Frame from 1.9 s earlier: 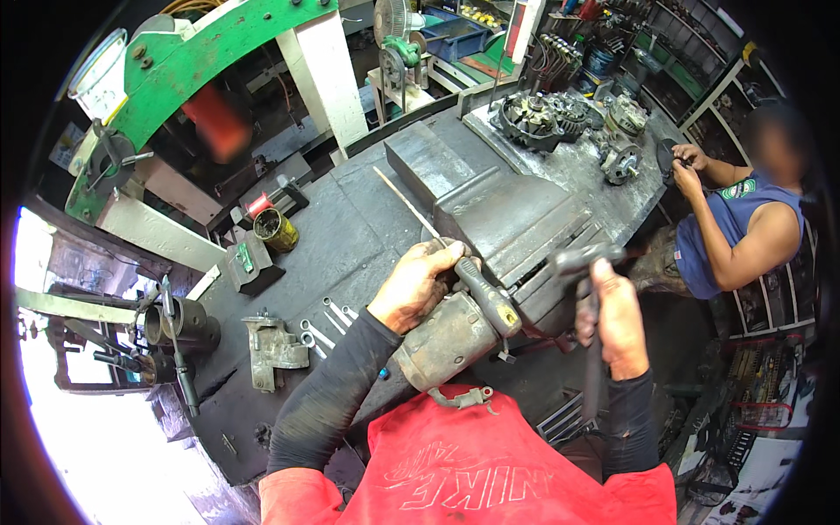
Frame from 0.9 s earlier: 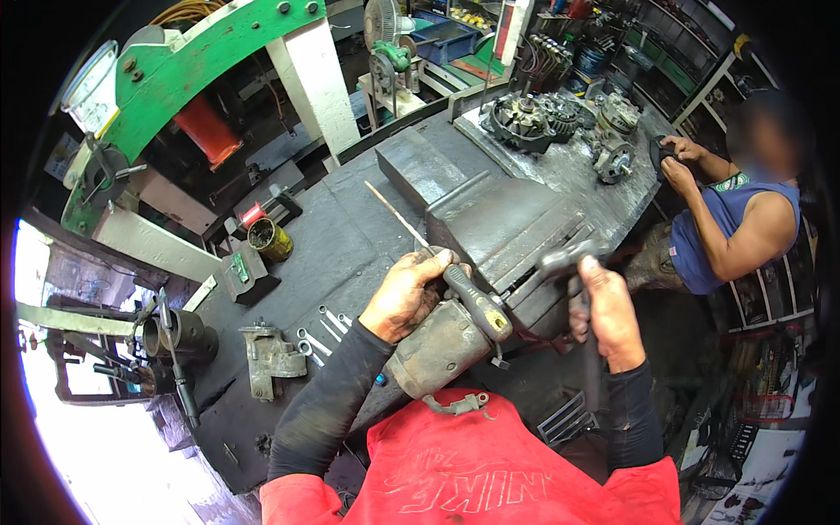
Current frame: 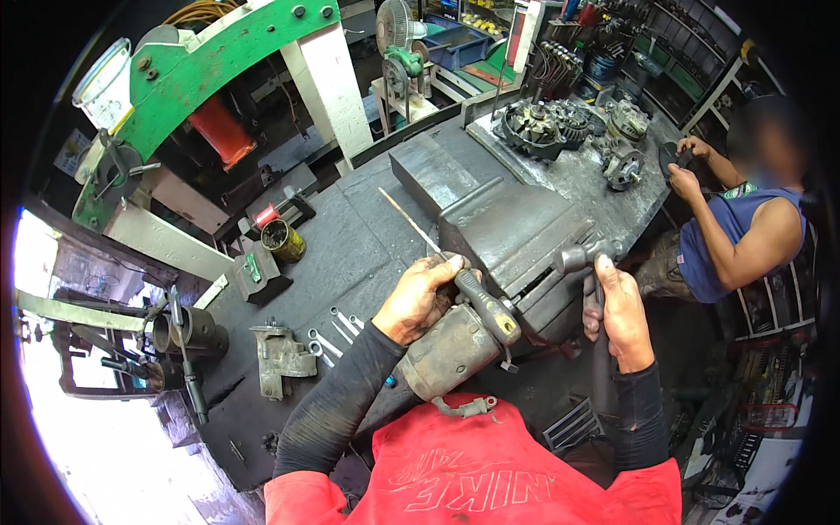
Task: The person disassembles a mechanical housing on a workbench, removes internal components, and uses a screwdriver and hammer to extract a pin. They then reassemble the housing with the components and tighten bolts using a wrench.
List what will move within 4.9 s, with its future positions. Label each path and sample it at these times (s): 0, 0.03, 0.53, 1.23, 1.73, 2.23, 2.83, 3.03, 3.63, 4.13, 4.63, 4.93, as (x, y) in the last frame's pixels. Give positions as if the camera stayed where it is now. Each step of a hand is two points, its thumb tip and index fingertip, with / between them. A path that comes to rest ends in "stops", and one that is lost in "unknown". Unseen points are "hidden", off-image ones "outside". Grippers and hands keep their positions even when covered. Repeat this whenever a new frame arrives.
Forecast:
ball-peen hammer: (600, 312) (598, 312) (565, 325) (569, 406) (458, 364) (431, 314) (407, 296) stops
long file with black and yellow handle: (454, 268) (454, 267) (442, 271) (343, 293) (133, 462) (104, 397) hidden hidden hidden hidden (118, 350) (118, 350)
cylindrical motor casing with cable lead: (448, 352) (448, 352) (434, 356) (437, 355) (437, 355) (437, 355) (437, 355) (437, 355) (448, 348) (338, 409) (299, 465) (280, 491)
left hand: (455, 258)/(467, 265) (455, 258)/(467, 265) (443, 259)/(456, 266) (345, 298)/(347, 300) (138, 478)/(133, 465) (107, 399)/(108, 399) (133, 360)/(133, 353) (116, 368)/(115, 356) (454, 373)/(426, 300) (357, 439)/(327, 386) (329, 476)/(282, 447) (308, 502)/(266, 472)
right hand: (575, 269)/(571, 307) (575, 269)/(570, 307) (566, 268)/(565, 304) (560, 390)/(567, 396) (459, 364)/(459, 344) (438, 314)/(437, 294) (401, 375)/(394, 361) (444, 411)/(441, 398) (495, 393)/(498, 387) (542, 413)/(542, 413) (524, 391)/(526, 392) (515, 412)/(518, 413)

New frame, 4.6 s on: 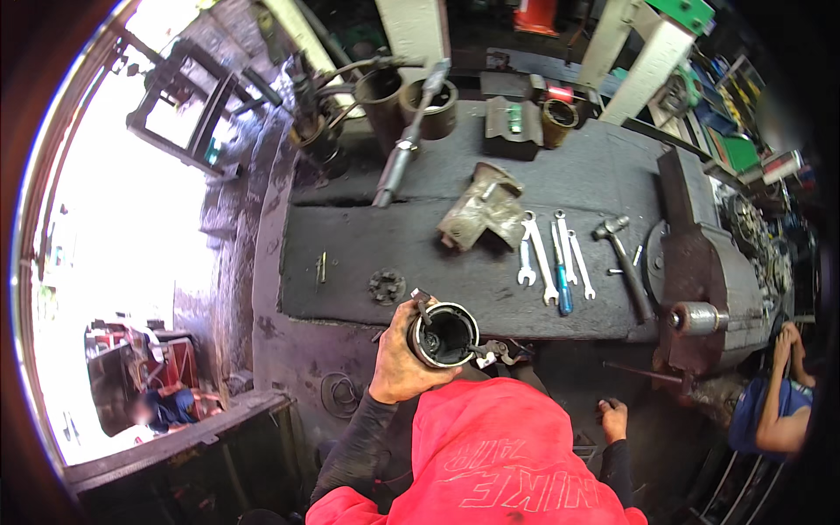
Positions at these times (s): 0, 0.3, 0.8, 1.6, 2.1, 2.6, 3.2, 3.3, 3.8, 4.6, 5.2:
cylindrical motor casing with cable lead: (442, 336) (388, 352) (359, 354) (440, 312) (459, 312) stops
blue-handled screwdriver: (560, 273) (560, 273) (560, 273) (562, 269) (548, 330) (489, 316) (500, 315) (501, 316) (500, 314) hidden hidden
left hand: (461, 368)/(429, 302) (413, 385)/(379, 319) (386, 390)/(335, 311) (455, 340)/(431, 286) (467, 340)/(457, 285) (475, 337)/(465, 285) (471, 337)/(468, 287) stops
right hand: (600, 402)/(598, 404) (581, 413)/(580, 416) (572, 407)/(572, 409) (557, 301)/(575, 294) (554, 367)/(563, 341) (483, 334)/(492, 319) (493, 328)/(500, 320) (496, 329)/(502, 320) (496, 333)/(500, 312) (502, 325)/(490, 312) (493, 311)/(503, 321)

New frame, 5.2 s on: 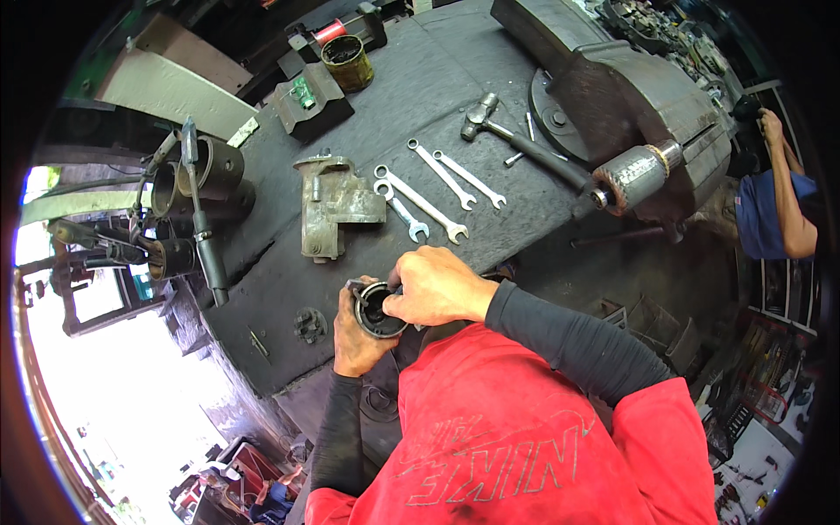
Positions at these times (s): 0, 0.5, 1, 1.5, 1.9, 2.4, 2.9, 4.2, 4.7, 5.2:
cylindrical motor casing with cable lead: (381, 310) (376, 309) (361, 315) (363, 312) (360, 317) (336, 364) (226, 316) (241, 305) stops
motor armature: (635, 176) (635, 176) (635, 176) (635, 176) (635, 176) (635, 176) (635, 176) (613, 173) (600, 176) (492, 279)
blue-handled screwdriver: hidden (416, 294) (477, 182) (464, 156) (502, 186) (501, 195) stops
steel vise handle: (622, 235) (622, 235) (622, 235) (622, 235) (622, 235) (622, 235) (622, 235) (572, 249) (726, 219) (699, 222)
left hand: (403, 330)/(369, 283) (398, 331)/(365, 282) (388, 335)/(350, 290) (390, 332)/(353, 290) (389, 334)/(348, 295) (361, 376)/(317, 345) (256, 306)/(215, 314) (592, 210)/(579, 165) (590, 214)/(568, 157) (520, 285)/(477, 243)
right hand: (395, 302)/(416, 299) (436, 284)/(440, 282) (490, 205)/(487, 183) (477, 185)/(468, 163) (521, 214)/(518, 178) (540, 246)/(541, 215) (583, 295)/(585, 277) (541, 244)/(536, 248) (736, 209)/(739, 194) (579, 274)/(566, 256)

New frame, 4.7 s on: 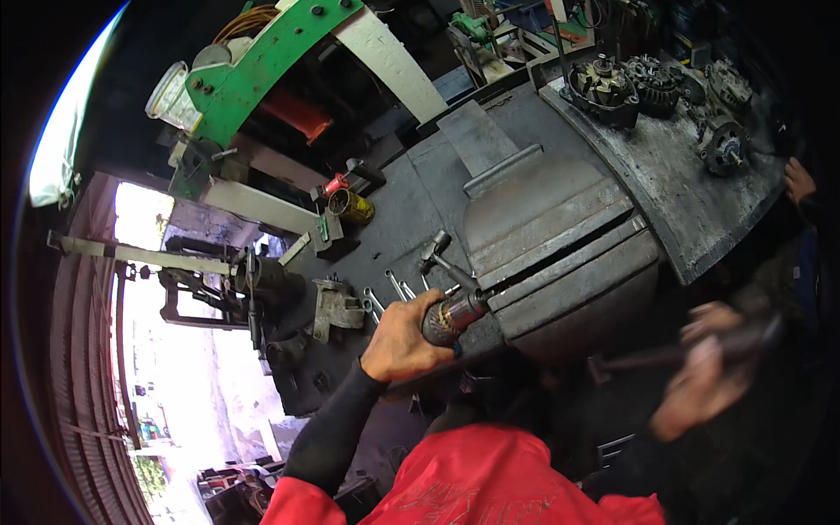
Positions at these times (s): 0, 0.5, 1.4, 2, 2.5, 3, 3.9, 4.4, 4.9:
motor armature: (444, 320) (341, 378) (286, 407) (291, 409) (301, 405) (316, 354) hidden hidden hidden
steel vise handle: (682, 352) (640, 356) (577, 360) (577, 360) (577, 360) (577, 360) (577, 360) (577, 360) hidden
left hand: (448, 349)/(445, 299) (381, 389)/(356, 356) (314, 413)/(293, 391) (314, 418)/(298, 396) (323, 414)/(312, 391) (334, 356)/(319, 351) (343, 352)/(323, 338) (528, 237)/(482, 187) (580, 241)/(574, 219)
right hand: (693, 338)/(711, 310) (508, 395)/(505, 376) (369, 408)/(368, 391) (358, 409)/(356, 392) (363, 409)/(360, 393) (377, 415)/(379, 398) (519, 434)/(528, 424) (582, 384)/(581, 387) (550, 299)/(541, 310)

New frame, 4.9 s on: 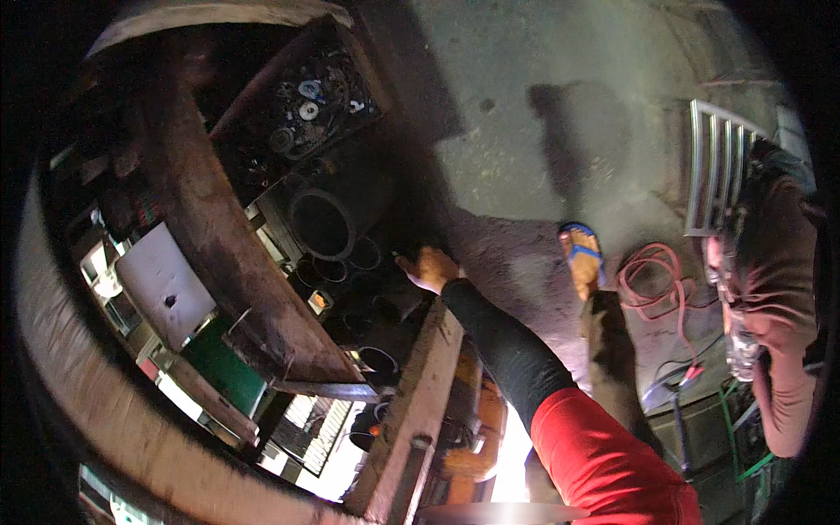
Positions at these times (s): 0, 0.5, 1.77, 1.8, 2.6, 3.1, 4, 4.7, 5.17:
short steel pipe sleeve: (366, 253) (378, 270) outside outside outside hidden hidden hidden hidden
three-way socket wrench: outside outside outside outside outside (301, 508) outside outside outside
left hand: outside (211, 517)/(186, 522) outside outside outside outside outside outside outside
right hand: (394, 262)/(417, 265) (391, 267)/(406, 266) outside outside outside (313, 508)/(302, 494) outside outside outside

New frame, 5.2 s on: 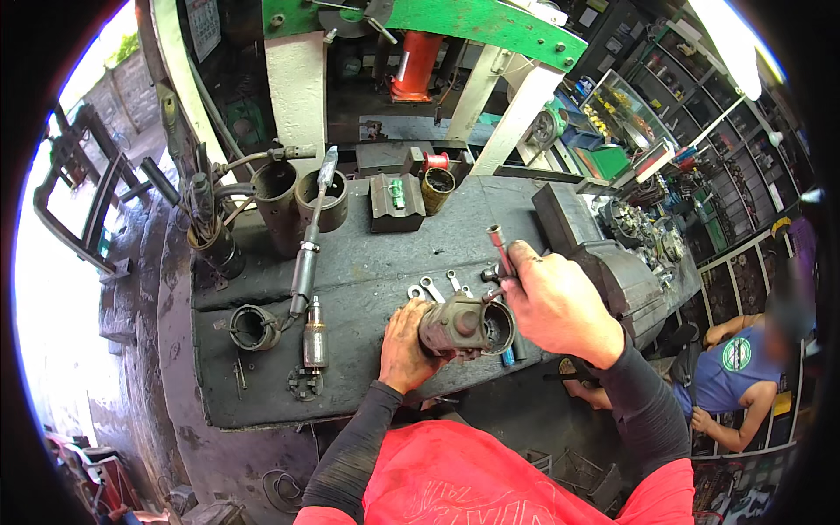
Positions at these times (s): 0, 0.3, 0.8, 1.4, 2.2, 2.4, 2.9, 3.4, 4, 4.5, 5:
three-way socket wrench: (509, 276) (513, 285) (512, 288) (536, 287) (508, 284) (484, 296) (480, 299) (501, 306) (468, 313) (537, 332) (532, 339)
left hand: (448, 355)/(430, 305) (450, 355)/(431, 304) (450, 355)/(431, 305) (441, 360)/(429, 306) (444, 353)/(431, 304) (448, 353)/(431, 301) (455, 351)/(437, 302) (456, 356)/(447, 307) (453, 352)/(439, 306) stops
right hand: (509, 284)/(514, 266) (514, 293)/(518, 274) (514, 293)/(508, 246) (547, 260)/(536, 300) (504, 299)/(499, 281) (478, 307)/(481, 298) (465, 308)/(473, 303) (509, 316)/(477, 307) (477, 320)/(464, 303) (530, 344)/(544, 339) (516, 350)/(525, 344)

